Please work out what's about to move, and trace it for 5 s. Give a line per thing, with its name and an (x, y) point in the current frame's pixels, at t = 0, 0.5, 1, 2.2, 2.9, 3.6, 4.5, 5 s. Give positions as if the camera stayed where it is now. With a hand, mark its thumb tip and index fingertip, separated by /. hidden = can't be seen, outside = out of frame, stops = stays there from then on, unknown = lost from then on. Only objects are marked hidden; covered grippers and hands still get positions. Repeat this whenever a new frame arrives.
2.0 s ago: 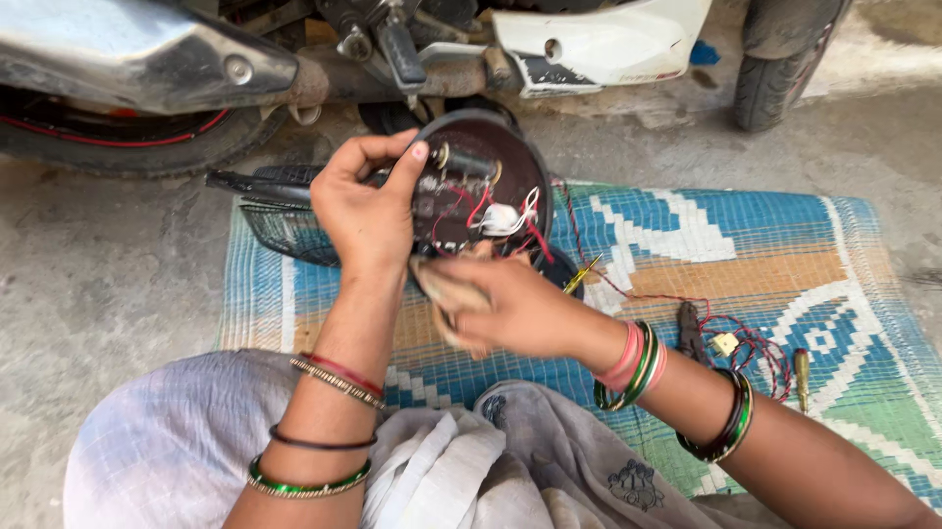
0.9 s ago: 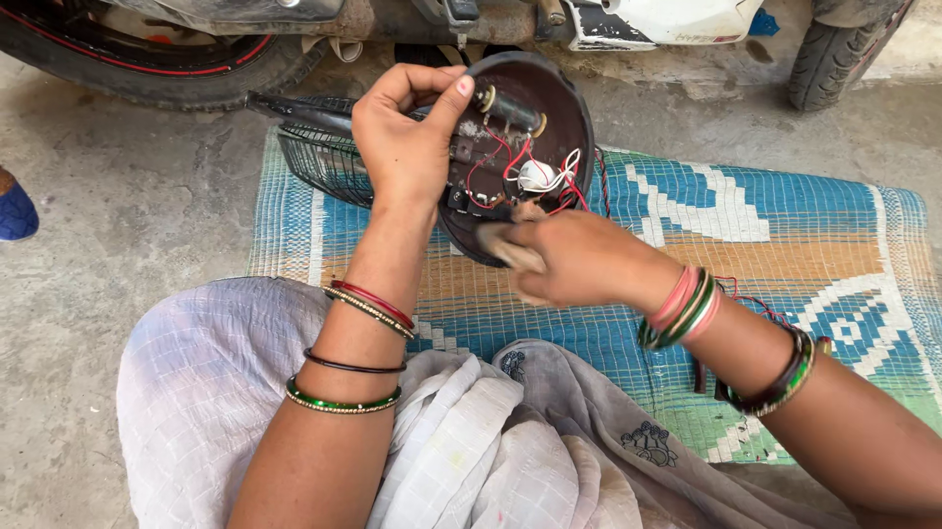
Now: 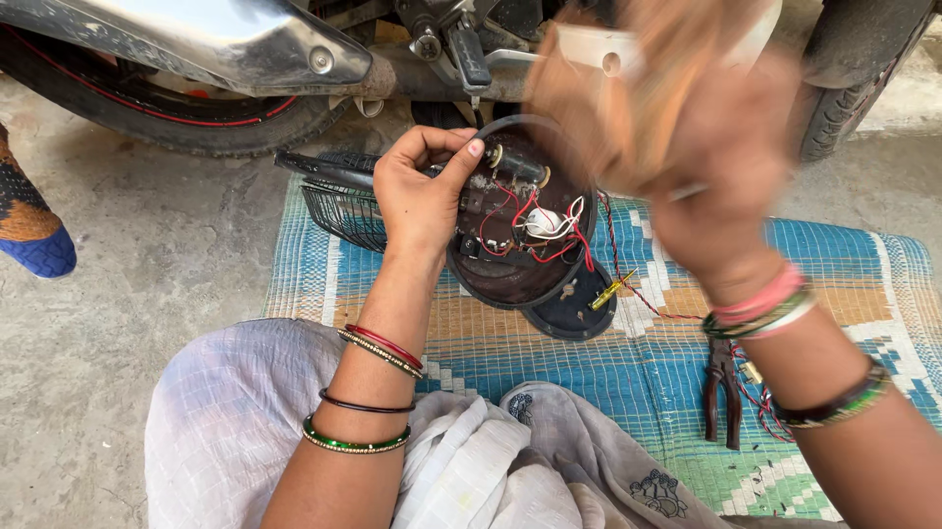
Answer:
black table fan with open round base: (493, 213) (489, 214) (473, 210) (483, 207) (485, 213) (488, 213) (480, 227) (472, 203)
tan-orange cleaning cloth: (626, 96) (577, 113) (558, 163) (599, 299) (710, 95) (567, 378) (498, 194) (505, 75)
left hand: (480, 145)/(469, 144) (477, 142)/(466, 140) (463, 136)/(453, 133) (462, 132)/(451, 129) (471, 141)/(461, 139) (469, 139)/(459, 136) (455, 132)/(456, 127) (437, 122)/(429, 118)
right hand: (658, 148)/(659, 140) (606, 188)/(595, 153) (588, 251)/(573, 212) (628, 328)/(619, 289) (673, 187)/(683, 117) (583, 325)/(578, 332) (592, 227)/(546, 168) (569, 74)/(539, 39)

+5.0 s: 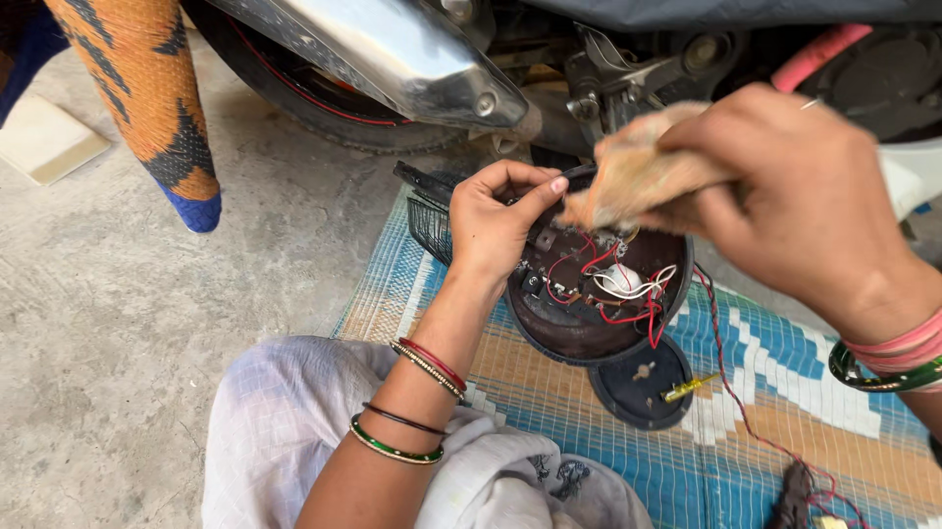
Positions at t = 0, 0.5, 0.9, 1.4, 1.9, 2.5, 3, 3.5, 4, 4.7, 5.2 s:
black table fan with open round base: (571, 264) (561, 254) (566, 256) (571, 259) (597, 263) (626, 249) (615, 249) (608, 253) (598, 263) (599, 266) (587, 259)
tan-orange cleaning cloth: (645, 169) (618, 198) (637, 166) (578, 179) (617, 164) (655, 156) (651, 157) (641, 163) (623, 181) (623, 189) (622, 193)
left hand: (561, 184)/(554, 179) (560, 178)/(553, 171) (552, 178)/(547, 174) (550, 171)/(552, 179) (576, 176)/(581, 166) (612, 160)/(623, 155) (599, 154)/(614, 155) (604, 174)/(609, 164) (584, 177)/(591, 178) (594, 192)/(593, 186) (561, 183)/(568, 175)
right hand: (708, 183)/(688, 146) (643, 250)/(636, 198) (670, 218)/(669, 153) (570, 253)/(556, 205) (599, 239)/(588, 187) (640, 230)/(619, 181) (641, 238)/(611, 186) (626, 235)/(613, 200) (612, 232)/(600, 205) (615, 237)/(607, 215) (641, 240)/(617, 182)

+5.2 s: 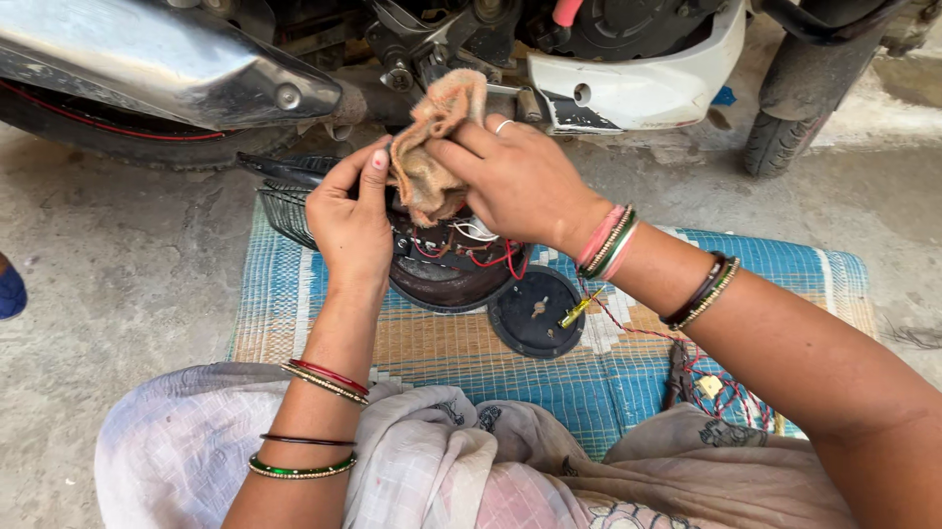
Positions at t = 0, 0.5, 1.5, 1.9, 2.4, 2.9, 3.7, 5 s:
tan-orange cleaning cloth: (437, 147) (451, 177) (447, 172) (451, 162) (505, 157) (479, 161) (459, 130) (556, 125)
left hand: (382, 152)/(389, 142) (377, 152)/(386, 143) (369, 150)/(374, 141) (380, 150)/(386, 142) (360, 156)/(368, 148) (364, 160)/(374, 152) (368, 157)/(373, 149) (365, 148)/(368, 143)
right hand: (471, 188)/(428, 138) (501, 184)/(476, 147) (501, 188)/(475, 149) (496, 205)/(448, 160) (576, 159)/(559, 134) (544, 162)/(533, 124) (546, 160)/(544, 140) (596, 185)/(592, 141)

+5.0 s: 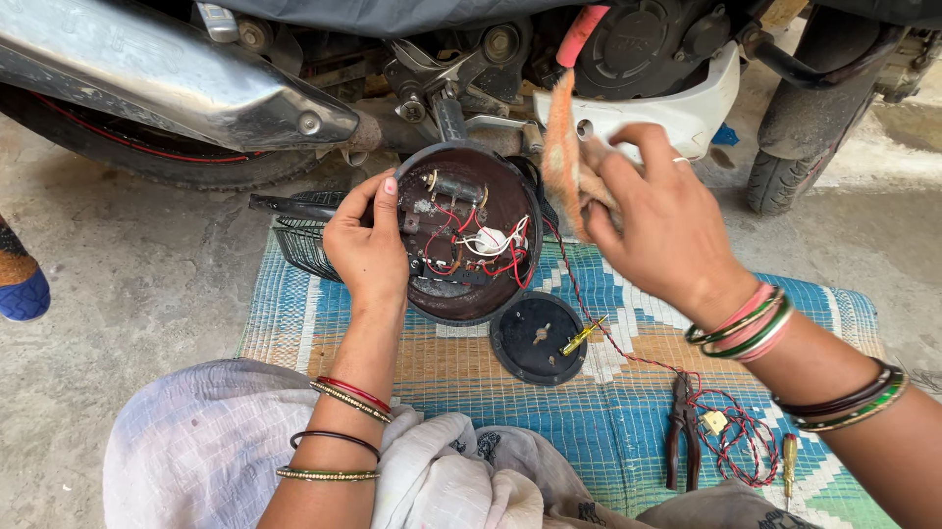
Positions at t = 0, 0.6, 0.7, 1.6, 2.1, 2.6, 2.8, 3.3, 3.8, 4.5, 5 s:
tan-orange cleaning cloth: (567, 162) (548, 248) (572, 321) (507, 352) stops
right hand: (603, 218)/(600, 177) (574, 256)/(602, 260) (564, 301)/(588, 303) (497, 273)/(500, 257) (495, 271)/(504, 270) (497, 269)/(510, 277) (502, 252)/(502, 275) (501, 281)/(495, 275) (499, 288)/(497, 281) (501, 267)/(491, 272) (494, 283)/(494, 270)

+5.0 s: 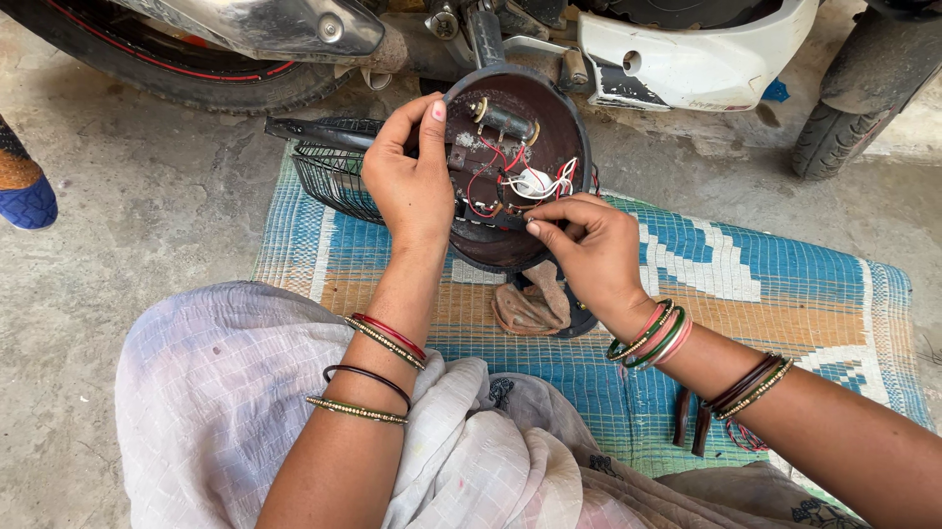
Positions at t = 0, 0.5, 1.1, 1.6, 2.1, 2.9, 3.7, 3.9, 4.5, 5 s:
right hand: (533, 228)/(535, 213) (531, 223)/(537, 211) (530, 224)/(534, 213) (530, 226)/(529, 215) (526, 222)/(523, 211) (512, 216)/(518, 207) (515, 214)/(527, 210) (514, 213)/(528, 210) (527, 215)/(530, 212) (531, 226)/(528, 208)

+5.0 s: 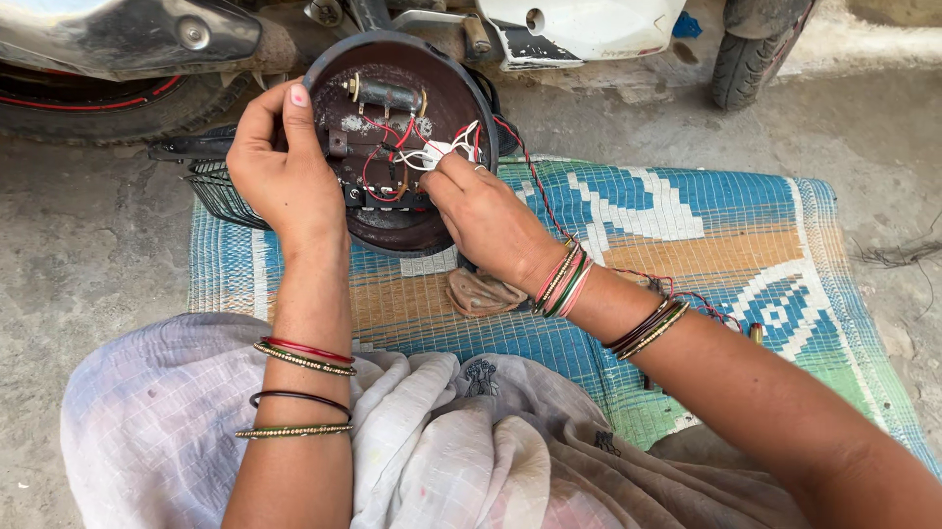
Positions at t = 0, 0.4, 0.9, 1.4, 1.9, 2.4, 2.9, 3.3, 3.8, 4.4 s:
black table fan with open round base: (375, 147) (372, 143) (318, 146) (31, 304) (42, 351) (64, 343) (6, 340) (133, 202) (280, 172) (322, 158)
bundle of thin wire strands: (902, 253) (902, 253) (902, 253) (902, 253) hidden hidden hidden (605, 184) (518, 207) hidden
left hand: (296, 87)/(306, 89) (289, 83)/(297, 84) (224, 80)/(230, 80) outside/(16, 135) outside outside outside outside (160, 100)/(172, 94) (230, 83)/(239, 77)
right hand: (435, 204)/(427, 186) (436, 219)/(422, 168) (647, 194)/(649, 157) (753, 224)/(783, 212) (815, 165)/(867, 146) (793, 200)/(830, 191) (762, 211)/(780, 210) (602, 191)/(609, 197) (509, 146)/(499, 139) (386, 209)/(375, 190)

